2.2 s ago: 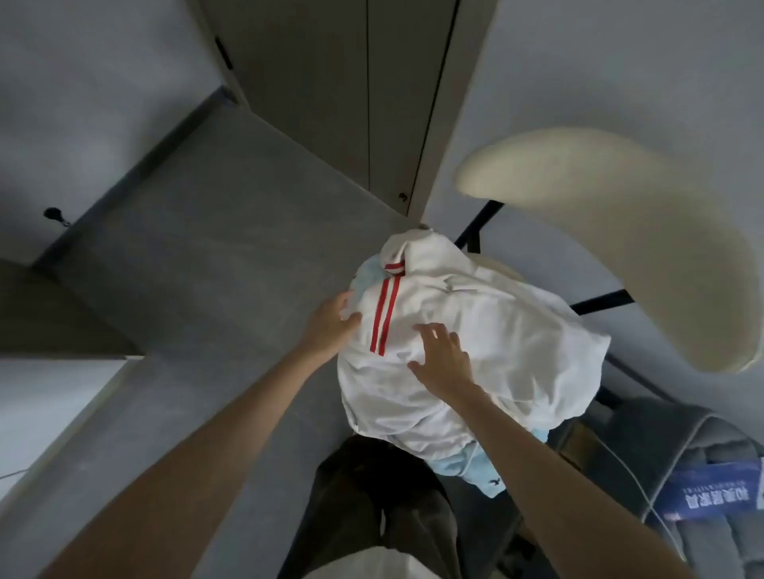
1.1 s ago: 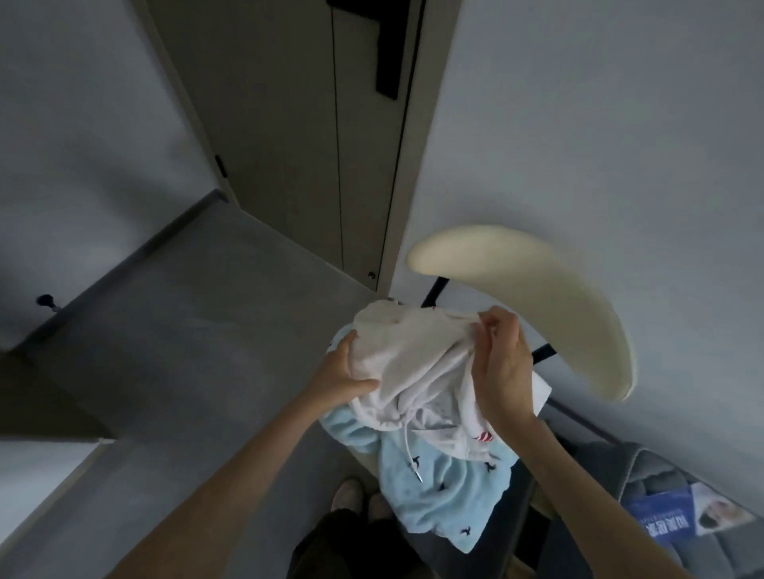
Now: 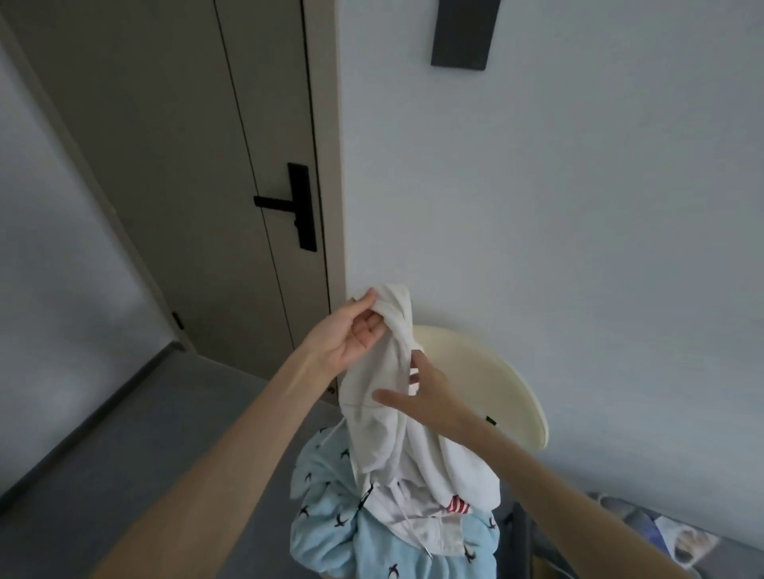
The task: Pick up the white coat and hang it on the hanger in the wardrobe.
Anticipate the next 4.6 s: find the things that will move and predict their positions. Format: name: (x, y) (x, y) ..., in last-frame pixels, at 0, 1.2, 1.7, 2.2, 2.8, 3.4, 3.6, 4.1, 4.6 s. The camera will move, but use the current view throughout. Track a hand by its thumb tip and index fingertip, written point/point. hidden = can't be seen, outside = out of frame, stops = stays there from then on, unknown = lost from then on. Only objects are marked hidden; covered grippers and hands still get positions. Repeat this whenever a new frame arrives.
white coat with red stripes: (406, 436) (428, 392) (427, 399) (437, 403) (430, 393) (407, 384) (384, 373) (389, 351) (414, 336)
left hand: (377, 293)/(383, 290) (392, 310)/(400, 318) (434, 255)/(434, 262) (402, 298)/(397, 302) (407, 320)/(417, 325) (439, 202)/(434, 238) (444, 136)/(442, 174) (341, 129)/(355, 157) (365, 213)/(352, 179)
right hand: (373, 390)/(391, 369) (511, 274)/(498, 251) (434, 309)/(455, 296) (441, 295)/(454, 314) (460, 206)/(491, 252) (476, 279)/(490, 268) (419, 315)/(443, 272) (439, 253)/(436, 238) (437, 160)/(430, 192)

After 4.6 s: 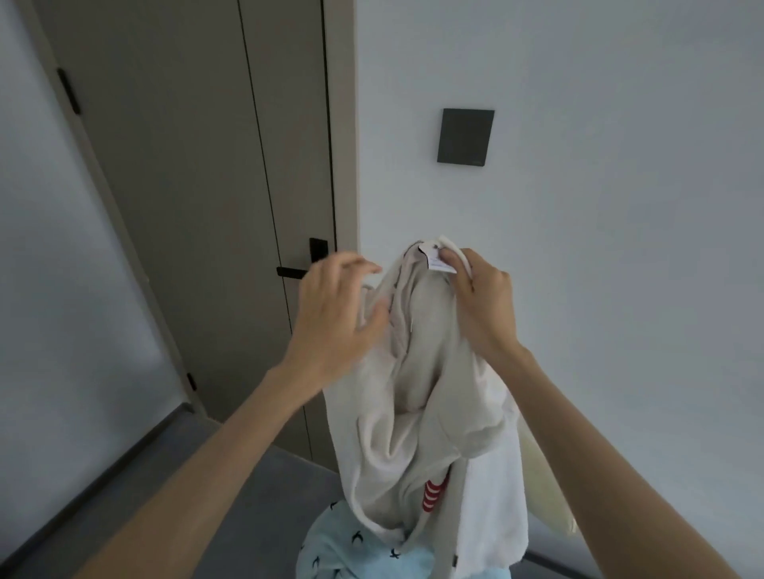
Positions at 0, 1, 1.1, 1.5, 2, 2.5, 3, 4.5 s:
white coat with red stripes: (430, 412) (348, 430) (339, 426) (334, 439) (355, 418) (328, 423) (317, 441) (284, 511)
left hand: (383, 297)/(371, 266) (365, 236)/(355, 257) (360, 234)/(348, 252) (338, 239)/(325, 261) (256, 255)/(248, 273) (237, 245)/(229, 253) (159, 263)/(145, 273) (236, 344)/(226, 311)
right hand: (446, 251)/(440, 278) (394, 373)/(422, 349) (383, 380)/(410, 374) (386, 366)/(384, 368) (435, 281)/(434, 286) (441, 368)/(431, 347) (463, 303)/(453, 274) (300, 291)/(309, 320)

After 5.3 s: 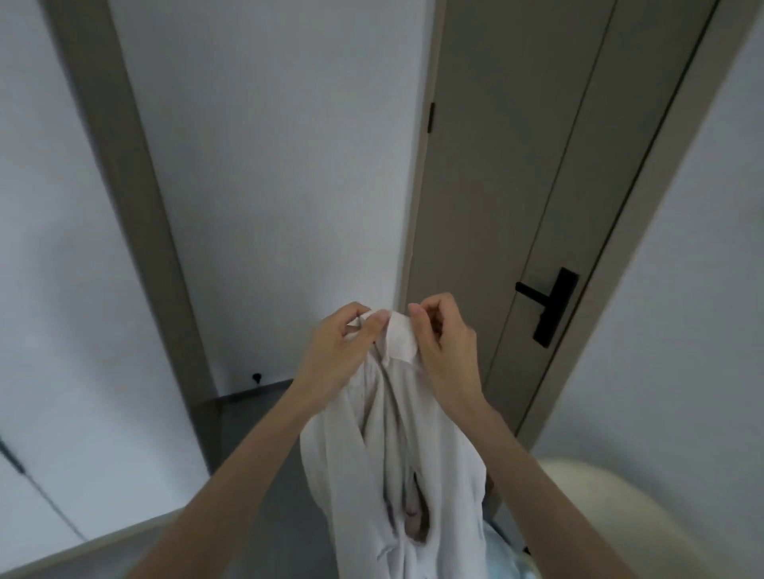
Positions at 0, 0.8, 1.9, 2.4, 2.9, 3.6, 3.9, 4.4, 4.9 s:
white coat with red stripes: (396, 460) outside outside outside outside outside outside outside outside
white wardrobe door with black handle: (78, 286) (78, 286) outside outside outside (44, 242) (56, 251) (70, 258) (70, 258)
left hand: (382, 309)/(381, 332) outside outside outside outside outside outside outside outside
right hand: (413, 307)/(417, 320) outside outside outside outside outside/(21, 327) outside/(21, 319) outside outside

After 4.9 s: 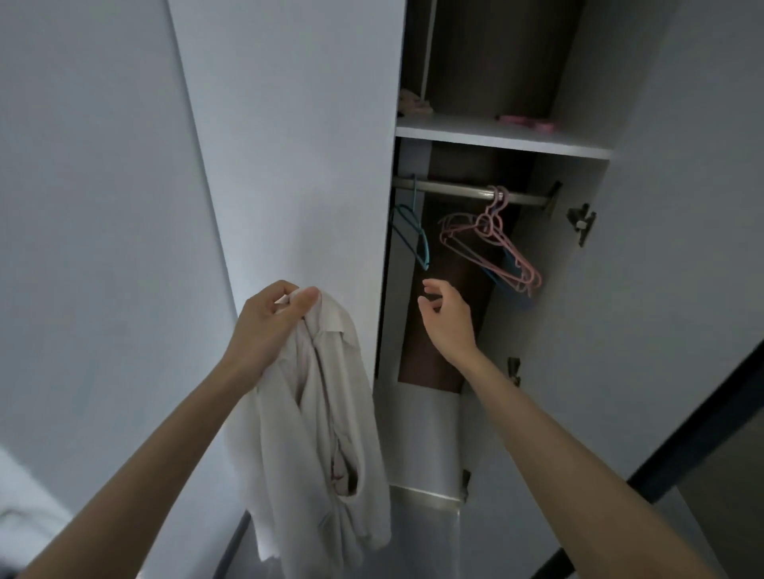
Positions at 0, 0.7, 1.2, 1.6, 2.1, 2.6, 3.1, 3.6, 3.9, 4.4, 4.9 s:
white coat with red stripes: (310, 436) (268, 366) (249, 393) (145, 563) outside (35, 567) (7, 572) (216, 471) (313, 429) (346, 348) (326, 295)
plain white wardrobe door: (298, 215) (316, 217) (312, 222) (272, 253) (186, 247) (166, 229) (205, 230) stops
left hand: (316, 287)/(309, 309) (270, 264)/(266, 281) (207, 280)/(201, 303) (145, 372)/(129, 407) outside outside (15, 358)/(15, 386) (178, 330)/(147, 297) (227, 316)/(220, 295) (314, 246)/(306, 248) (334, 230)/(330, 229)
right hand: (421, 297)/(423, 279) (372, 230)/(383, 228) (347, 251)/(361, 260) (285, 291)/(298, 293) (118, 320)/(134, 302) (43, 310)/(64, 290) (56, 352)/(37, 358) (291, 301)/(295, 298) (396, 290)/(400, 286) (418, 300)/(414, 298) (402, 224)/(413, 211)

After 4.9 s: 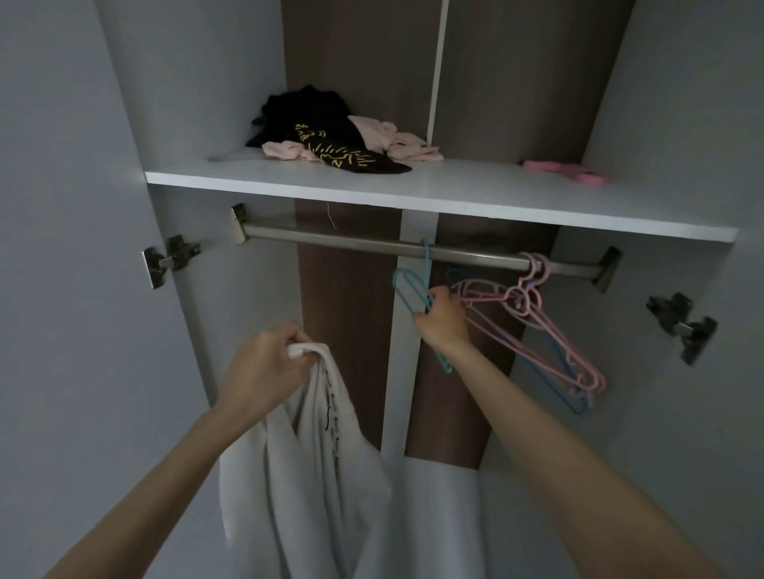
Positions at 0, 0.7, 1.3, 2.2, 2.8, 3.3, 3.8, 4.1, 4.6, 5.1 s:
white coat with red stripes: (304, 472) (273, 415) (306, 433) (334, 441) (362, 402) (358, 410) (358, 388) (345, 384) (325, 401) (317, 411)
light blue plastic hanger: (421, 308) (424, 301) (447, 385) (453, 447) (434, 406) (430, 409) (440, 394) (426, 385) (418, 324) (403, 336)
left hand: (318, 350)/(312, 356) (295, 329)/(291, 329) (331, 324)/(325, 325) (365, 326)/(362, 324) (378, 308)/(382, 296) (385, 277)/(393, 271) (367, 388)/(366, 378) (383, 343)/(393, 309) (363, 301)/(353, 287) (325, 302)/(328, 296)
right hand: (415, 315)/(428, 294) (414, 285)/(424, 271) (431, 374)/(440, 388) (430, 400)/(416, 410) (426, 349)/(416, 353) (413, 356)/(400, 363) (428, 344)/(424, 356) (410, 349)/(420, 367) (419, 370)/(432, 392) (393, 424)/(397, 418)

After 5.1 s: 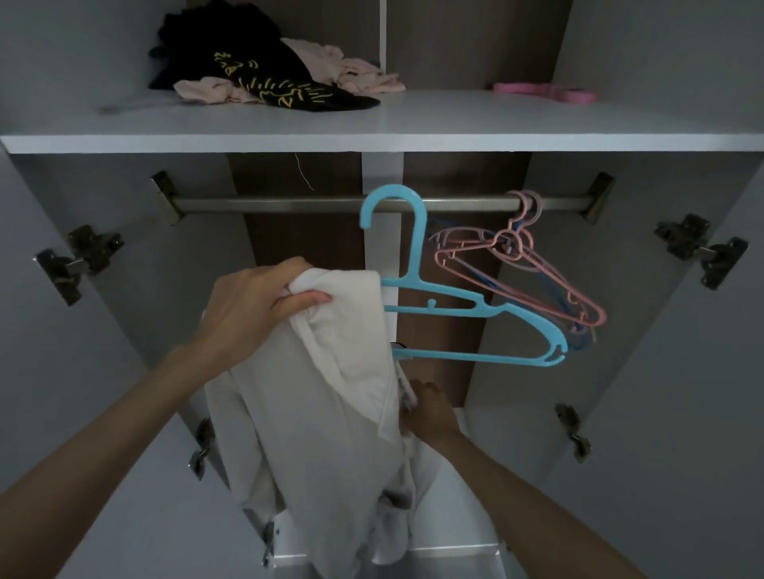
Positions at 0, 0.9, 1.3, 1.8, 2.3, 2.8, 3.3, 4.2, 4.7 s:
white coat with red stripes: (325, 412) (367, 445) (361, 460) (364, 441) (369, 440) (384, 416) (425, 341) (439, 331) (438, 324)
light blue plastic hanger: (415, 310) (360, 361) (391, 336) (391, 310) (398, 334) (408, 300) (434, 254) (448, 250) (450, 249)
left hand: (323, 290)/(317, 278) (285, 345)/(270, 346) (326, 348)/(305, 337) (323, 334)/(312, 331) (327, 325)/(320, 317) (363, 283)/(363, 269) (395, 257)/(381, 225) (416, 272)/(399, 254) (427, 296)/(424, 300)
right hand: (403, 400)/(404, 392) (445, 367)/(458, 339) (464, 329)/(464, 317) (459, 319)/(449, 296) (422, 348)/(424, 327) (435, 307)/(443, 315) (454, 261)/(471, 281) (469, 274)/(493, 251) (471, 263)/(484, 254)

